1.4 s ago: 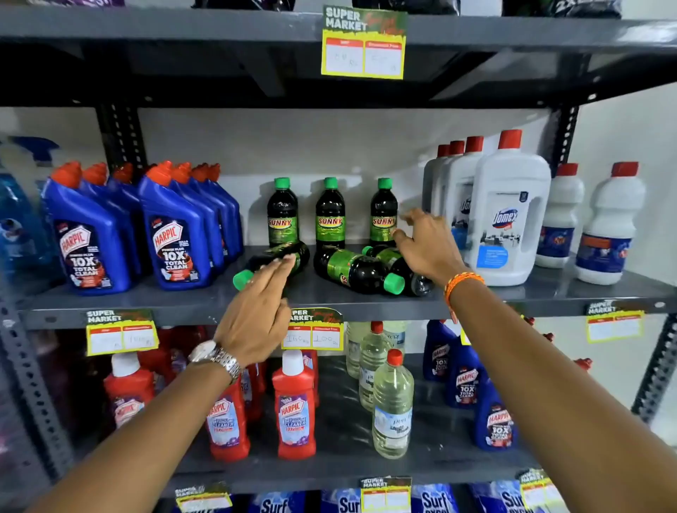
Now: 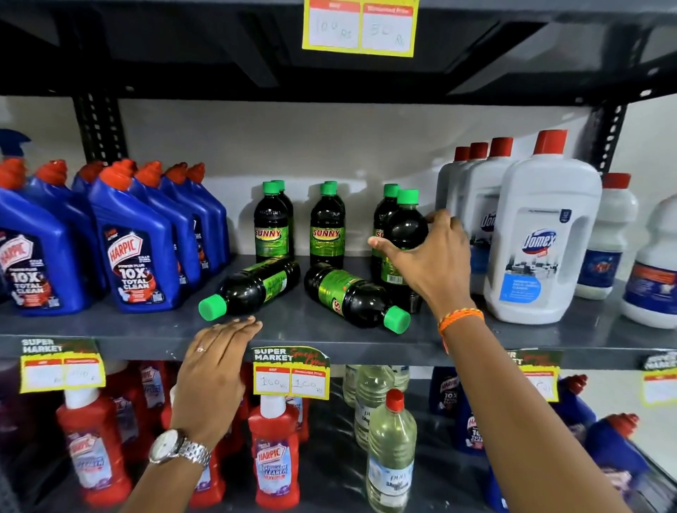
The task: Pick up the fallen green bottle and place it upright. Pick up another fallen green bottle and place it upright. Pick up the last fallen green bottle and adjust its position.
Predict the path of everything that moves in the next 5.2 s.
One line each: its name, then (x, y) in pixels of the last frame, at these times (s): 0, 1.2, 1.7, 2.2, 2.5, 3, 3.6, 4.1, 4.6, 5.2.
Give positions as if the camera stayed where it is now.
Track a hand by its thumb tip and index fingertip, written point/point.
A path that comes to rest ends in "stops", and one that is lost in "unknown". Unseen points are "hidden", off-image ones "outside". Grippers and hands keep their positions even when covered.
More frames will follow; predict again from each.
dark Sunny bottle with green cap and label: (350, 296) (350, 296) (350, 296) (346, 276) (342, 257) (338, 256) (332, 253) (326, 254) (295, 244) (295, 244)
dark Sunny bottle with green cap and label: (255, 287) (255, 287) (255, 287) (255, 287) (255, 287) (255, 287) (255, 287) (255, 287) (243, 293) (244, 253)
left hand: (221, 376)/(250, 327) (227, 363)/(250, 325) (229, 356)/(251, 322) (223, 363)/(250, 323) (224, 363)/(252, 323) (234, 354)/(251, 325) (224, 367)/(251, 324) (211, 373)/(245, 329) (169, 372)/(182, 322) (172, 373)/(182, 324)
right hand: (372, 236)/(427, 223) (398, 230)/(405, 228) (381, 285)/(406, 304) (385, 256)/(384, 234) (354, 210)/(331, 191) (333, 297)/(356, 252) (323, 298)/(351, 271) (308, 301)/(351, 274) (261, 307)/(217, 281) (213, 240)/(240, 221)

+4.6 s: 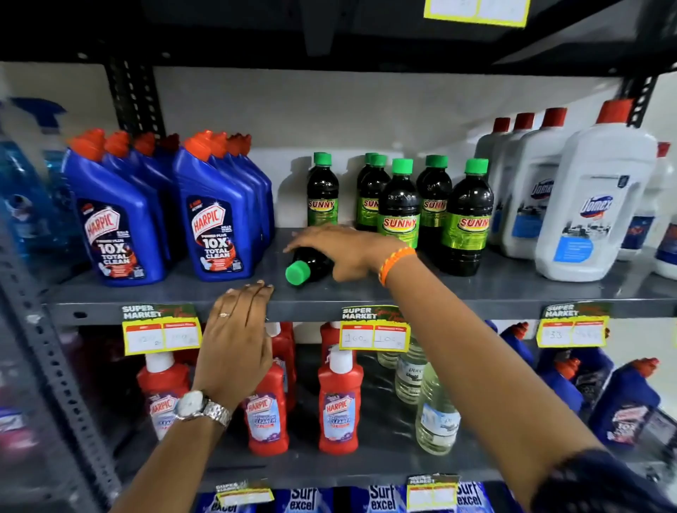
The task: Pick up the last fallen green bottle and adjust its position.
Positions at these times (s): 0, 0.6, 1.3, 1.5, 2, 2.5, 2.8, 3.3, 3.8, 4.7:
dark Sunny bottle with green cap and label: (314, 261) (317, 223) (313, 222) (313, 223) (316, 222) (316, 224) (319, 222) (321, 224) stops
left hand: (260, 333)/(264, 289) (261, 334)/(263, 290) (260, 333)/(263, 292) (260, 334)/(263, 293) (265, 335)/(264, 293) (326, 275)/(294, 245) (332, 274)/(314, 245) (333, 278)/(314, 248) (311, 297)/(304, 290) (308, 302)/(298, 289)
right hand: (340, 273)/(293, 250) (297, 209)/(314, 191) (298, 198)/(314, 192) (286, 193)/(323, 190) (298, 203)/(318, 199) (378, 268)/(419, 234) (382, 264)/(407, 236) (382, 265)/(410, 233) (454, 262)/(503, 243) (446, 260)/(489, 251)

